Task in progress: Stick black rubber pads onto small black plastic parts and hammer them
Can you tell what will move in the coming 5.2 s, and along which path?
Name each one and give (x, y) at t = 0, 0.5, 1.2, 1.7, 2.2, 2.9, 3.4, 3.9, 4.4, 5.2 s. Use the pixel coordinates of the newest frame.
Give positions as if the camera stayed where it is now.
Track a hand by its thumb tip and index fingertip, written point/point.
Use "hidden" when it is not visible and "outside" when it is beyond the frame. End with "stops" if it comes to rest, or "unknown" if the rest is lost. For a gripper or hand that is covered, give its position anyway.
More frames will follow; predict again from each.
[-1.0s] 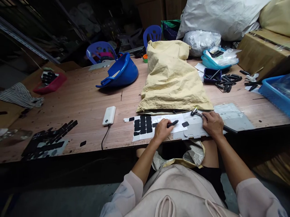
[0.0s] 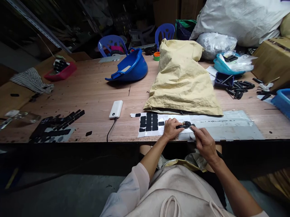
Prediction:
small hammer with black handle: (199, 135) (203, 137) (214, 125) (214, 125) (213, 125) (213, 125) (212, 127) (195, 138) (205, 136) (214, 126)
slim black plastic part: (181, 126) (181, 127) (181, 126) (174, 153) hidden hidden hidden hidden hidden hidden
slim black plastic part: hidden hidden hidden hidden hidden (181, 121) (181, 128) (179, 127) (182, 128) (183, 139)
left hand: (183, 128)/(183, 125) (183, 128)/(183, 125) (183, 128)/(182, 125) (176, 156)/(176, 153) (178, 113)/(179, 116) (180, 124)/(180, 122) (182, 131)/(182, 128) (182, 131)/(182, 128) (182, 131)/(182, 128) (183, 141)/(183, 138)
right hand: (196, 134)/(190, 126) (200, 134)/(194, 127) (210, 122)/(208, 119) (209, 123)/(207, 120) (209, 122)/(208, 120) (209, 122)/(208, 120) (207, 125)/(204, 121) (193, 135)/(186, 129) (201, 133)/(195, 125) (210, 123)/(207, 120)

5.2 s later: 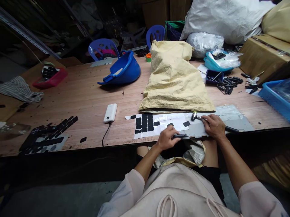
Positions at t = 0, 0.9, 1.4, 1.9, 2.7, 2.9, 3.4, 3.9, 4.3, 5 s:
small hammer with black handle: (208, 121) (208, 122) (208, 122) (207, 123) (192, 136) (195, 134) (208, 123) (208, 119) stops
slim black plastic part: hidden hidden (180, 116) (176, 128) (174, 127) (176, 127) (176, 128) (176, 129) (173, 151) hidden
left hand: (179, 139)/(179, 136) (183, 110)/(184, 109) (181, 118)/(181, 117) (179, 130)/(178, 126) (178, 130)/(176, 127) (178, 130)/(176, 127) (178, 130)/(176, 127) (178, 132)/(177, 130) (173, 154)/(174, 152) (168, 110)/(170, 109)
right hand: (203, 119)/(201, 116) (203, 120)/(200, 118) (203, 120)/(200, 118) (202, 121)/(199, 118) (187, 133)/(183, 128) (189, 132)/(185, 127) (201, 121)/(199, 118) (203, 117)/(201, 115) stops

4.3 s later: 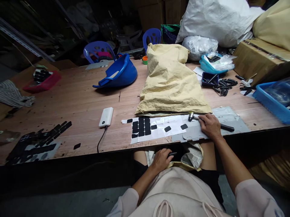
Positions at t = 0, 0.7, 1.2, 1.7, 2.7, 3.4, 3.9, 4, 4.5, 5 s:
small hammer with black handle: (205, 121) (205, 122) (206, 122) (205, 123) (189, 135) (200, 128) (203, 124) stops
slim black plastic part: hidden hidden hidden (171, 127) (170, 129) (173, 129) (171, 130) (171, 130) (176, 156) hidden
left hand: (172, 157)/(172, 155) (166, 113)/(167, 112) (169, 109)/(167, 110) (171, 128)/(171, 126) (174, 131)/(174, 129) (174, 131)/(174, 128) (172, 132)/(172, 129) (171, 132)/(172, 129) (174, 157)/(177, 154) (174, 121)/(176, 121)
right hand: (200, 119)/(198, 117) (200, 119)/(198, 118) (200, 120)/(198, 118) (200, 120)/(198, 118) (184, 134)/(179, 129) (195, 127)/(191, 122) (198, 122)/(197, 120) stops

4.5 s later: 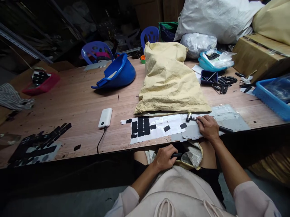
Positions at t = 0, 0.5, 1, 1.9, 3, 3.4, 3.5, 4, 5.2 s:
small hammer with black handle: (203, 122) (203, 123) (203, 124) (203, 124) (192, 132) (190, 134) (191, 132) (201, 127) (205, 122)
slim black plastic part: hidden hidden hidden (176, 111) (173, 126) (173, 126) (173, 126) (175, 126) hidden
left hand: (174, 157)/(177, 153) (174, 121)/(175, 120) (174, 108)/(179, 103) (174, 113)/(175, 111) (175, 129)/(175, 126) (175, 128)/(175, 126) (175, 128)/(175, 126) (174, 128)/(175, 126) (172, 158)/(174, 156)
right hand: (198, 120)/(196, 118) (198, 121)/(196, 119) (197, 121)/(196, 120) (197, 121)/(196, 120) (188, 129)/(184, 126) (185, 131)/(181, 128) (186, 130)/(182, 127) (195, 124)/(192, 121) (199, 120)/(198, 119)

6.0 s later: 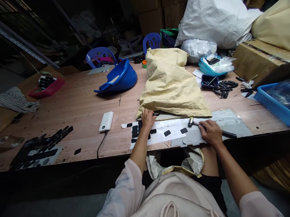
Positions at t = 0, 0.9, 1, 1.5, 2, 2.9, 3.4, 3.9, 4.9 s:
small hammer with black handle: (206, 127) (207, 127) (206, 129) (191, 138) (194, 139) (208, 127) stops
slim black plastic part: (155, 114) (174, 131) (175, 131) (173, 131) (174, 131) (176, 132) hidden hidden hidden
left hand: (155, 116)/(155, 114) (175, 133)/(174, 130) (175, 133)/(174, 130) (176, 133)/(175, 131) (176, 133)/(175, 130) (176, 134)/(176, 133) (172, 161)/(172, 161) (170, 121)/(171, 123) (170, 107)/(170, 108)
right hand: (200, 125)/(199, 124) (200, 125)/(198, 123) (199, 126)/(196, 123) (184, 135)/(181, 132) (187, 134)/(185, 131) (203, 123)/(202, 122) stops

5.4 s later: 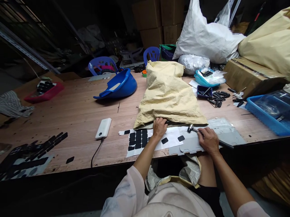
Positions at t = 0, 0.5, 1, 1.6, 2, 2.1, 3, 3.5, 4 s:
small hammer with black handle: (204, 134) (205, 135) (199, 138) (188, 146) (189, 147) (189, 147) (189, 146) (193, 149) (194, 148)
slim black plastic part: (168, 122) (171, 139) stops
left hand: (166, 125)/(168, 122) (172, 143)/(171, 138) (172, 141)/(172, 138) (173, 140)/(172, 137) (173, 140)/(172, 138) (173, 140)/(172, 138) (170, 142)/(172, 138) stops
right hand: (199, 132)/(198, 130) (199, 132)/(198, 130) (192, 136)/(190, 133) (182, 141)/(179, 138) (182, 143)/(180, 141) (182, 142)/(180, 140) (183, 141)/(181, 139) (188, 141)/(186, 141) (188, 141)/(187, 141)

